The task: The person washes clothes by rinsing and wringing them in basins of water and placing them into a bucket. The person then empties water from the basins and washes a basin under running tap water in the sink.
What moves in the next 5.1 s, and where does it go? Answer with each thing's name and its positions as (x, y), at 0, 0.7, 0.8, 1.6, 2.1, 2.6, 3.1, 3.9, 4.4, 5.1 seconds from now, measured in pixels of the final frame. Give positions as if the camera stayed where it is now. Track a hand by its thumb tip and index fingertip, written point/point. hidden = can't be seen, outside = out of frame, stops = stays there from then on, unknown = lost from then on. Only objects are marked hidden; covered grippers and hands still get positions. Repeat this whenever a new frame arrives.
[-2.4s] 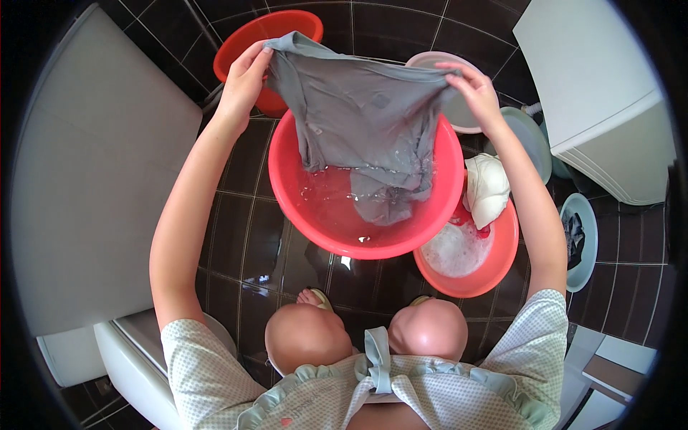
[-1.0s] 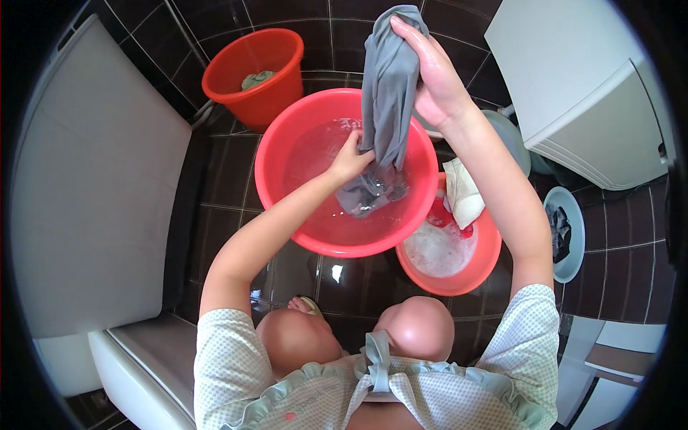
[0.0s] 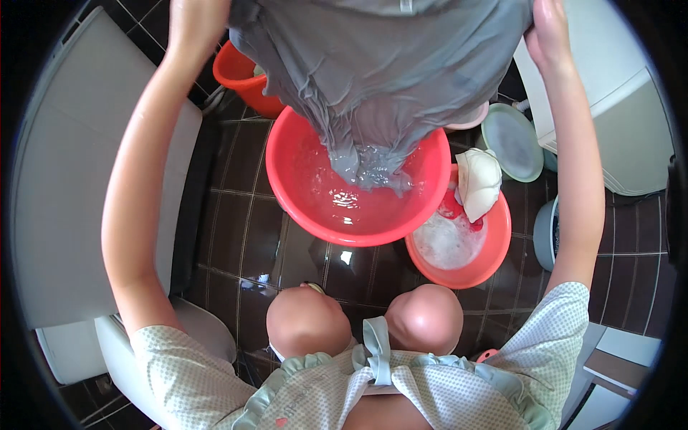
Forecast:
gray garment: (378, 70) (357, 166) (359, 167) (367, 118) (344, 70) (352, 119) (378, 97) (353, 135) (368, 158) (380, 149)
left hand: outside (351, 179)/(351, 175) (351, 182)/(348, 179) (374, 92)/(375, 70) outside (296, 91)/(294, 74) (366, 188)/(355, 135) (326, 111)/(357, 109) (366, 122)/(382, 132) (382, 183)/(380, 154)
right hand: outside (378, 188)/(379, 183) (380, 190)/(380, 185) (364, 52)/(353, 59) (340, 159)/(344, 117) (392, 126)/(395, 90) (384, 75)/(361, 24) (387, 163)/(391, 123) (362, 129)/(369, 102) (382, 121)/(387, 111)

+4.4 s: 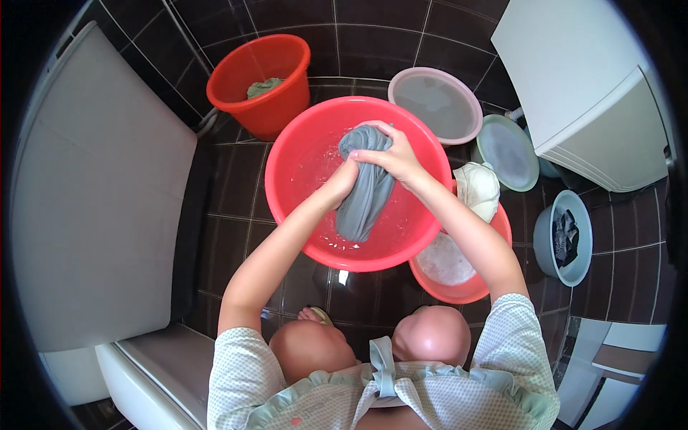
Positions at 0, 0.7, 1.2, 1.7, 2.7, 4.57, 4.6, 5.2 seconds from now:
gray garment: (364, 183) (375, 171) (365, 163) (381, 170) (366, 158) (389, 223) (389, 223) (331, 177)
left hand: (361, 146)/(376, 154) (379, 206)/(375, 176) (363, 163)/(398, 169) (362, 163)/(372, 159) (334, 164)/(336, 142) (411, 271)/(414, 265) (411, 271)/(414, 265) (303, 156)/(264, 129)
right hand: (357, 153)/(362, 125) (377, 144)/(381, 133) (364, 181)/(350, 152) (401, 142)/(386, 146) (382, 121)/(394, 113) (368, 204)/(373, 209) (369, 205)/(374, 211) (358, 147)/(337, 173)

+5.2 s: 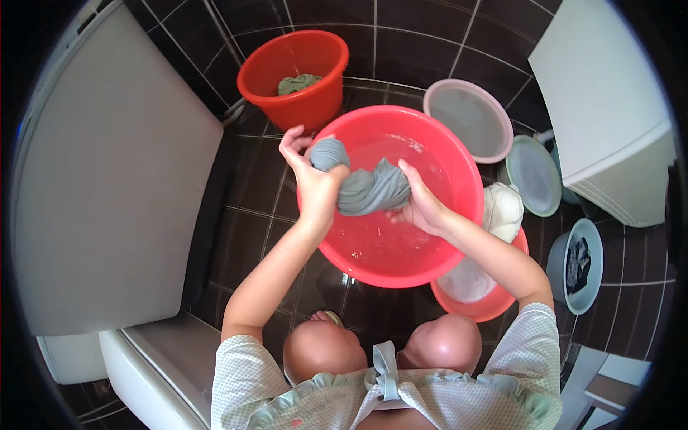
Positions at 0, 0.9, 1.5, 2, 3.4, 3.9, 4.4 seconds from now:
gray garment: (361, 185) (296, 88) stops
large pinkish-red plastic bucket: (389, 197) (389, 197) (398, 202) (385, 202) (358, 274) (356, 254) (355, 250)
left hand: (345, 168)/(305, 134) (320, 146)/(311, 134) (323, 233)/(304, 225) (324, 243)/(317, 243) (293, 303)/(292, 304) (295, 270)/(289, 274) (296, 256)/(292, 262)
right hand: (400, 164)/(375, 187) (368, 130)/(363, 122) (451, 248)/(472, 231) (430, 264)/(433, 263) (411, 326)/(413, 326) (410, 279)/(416, 280) (409, 254)/(414, 256)

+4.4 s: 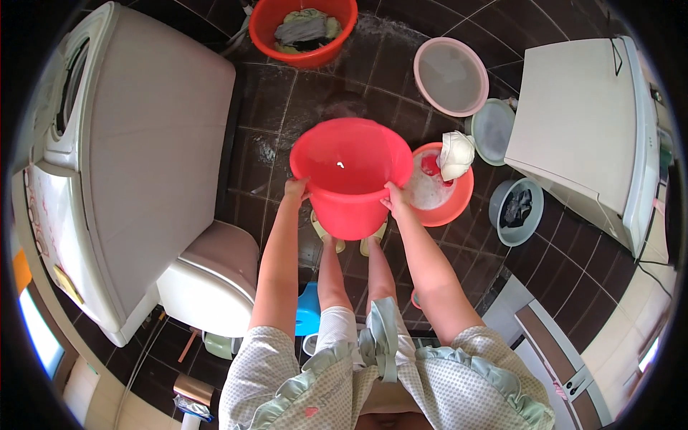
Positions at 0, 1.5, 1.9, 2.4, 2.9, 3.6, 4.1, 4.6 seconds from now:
large pinkish-red plastic bucket: (350, 174) (346, 185) (350, 186) (344, 166) (342, 153) (321, 162) (313, 170) (326, 163)
left hand: (309, 175)/(304, 178) (307, 216)/(304, 215) (313, 219)/(305, 216) (307, 172)/(297, 171) (306, 139)/(301, 147) (275, 170)/(274, 175) (290, 203)/(289, 203) (330, 216)/(333, 215)
right hand: (385, 183)/(388, 184) (379, 216)/(379, 217) (387, 218)/(385, 219) (379, 170)/(382, 171) (377, 130)/(379, 136) (335, 140)/(336, 147) (303, 185)/(309, 192) (308, 193)/(320, 195)

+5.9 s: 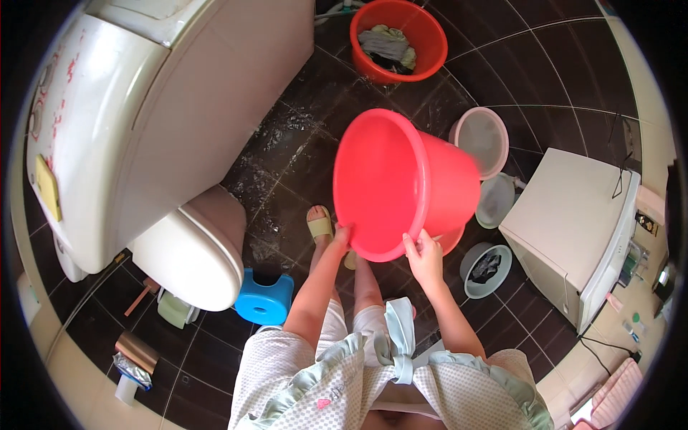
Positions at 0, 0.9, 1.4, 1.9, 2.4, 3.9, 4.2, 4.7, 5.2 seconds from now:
large pinkish-red plastic bucket: (401, 186) (342, 170) (340, 145) (326, 135) stops
light pink plastic basin: (480, 142) (480, 142) (480, 142) (480, 142) (480, 142) (462, 150) (444, 147) stops
left hand: (351, 222)/(347, 219) (299, 206)/(289, 193) (295, 179)/(279, 168) (395, 169)/(393, 150) (449, 144)/(448, 132) (424, 131)/(420, 137) (401, 128)/(397, 137) (390, 121)/(386, 129) (398, 113)/(392, 116)
right hand: (404, 237)/(408, 235) (371, 218)/(378, 207) (359, 188)/(369, 178) (405, 210)/(413, 206) (469, 213)/(472, 212) (439, 180)/(438, 184) (417, 182)/(419, 186) (430, 188)/(426, 190) (458, 177)/(453, 175)

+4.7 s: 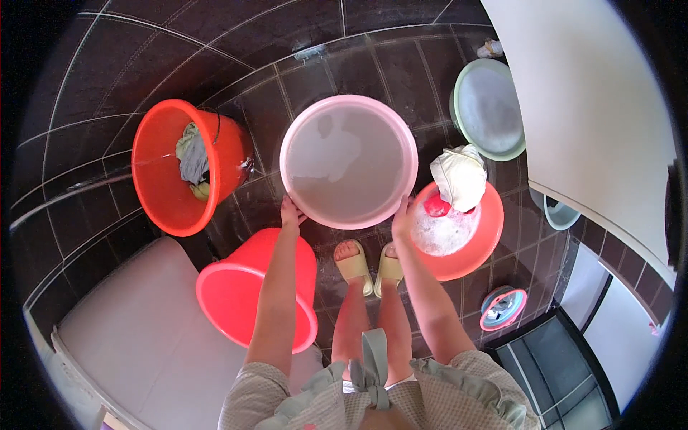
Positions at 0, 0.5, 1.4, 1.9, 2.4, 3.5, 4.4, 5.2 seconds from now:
light pink plastic basin: (348, 162) (347, 159) (344, 201) (330, 341) (313, 398) (318, 371) (330, 381) (320, 368)
left hand: (285, 193)/(297, 196) (281, 177)/(286, 178) (268, 215)/(280, 217) (256, 319)/(274, 312) (291, 381)/(308, 373) (315, 364)/(326, 359) (321, 371)/(336, 368) (321, 360)/(335, 361)
right hand: (402, 196)/(404, 196) (419, 143)/(411, 145) (448, 168)/(436, 172) (475, 230)/(463, 239) (396, 310)/(398, 310) (346, 311)/(360, 315) (354, 322)/(367, 324) (279, 304)/(293, 300)

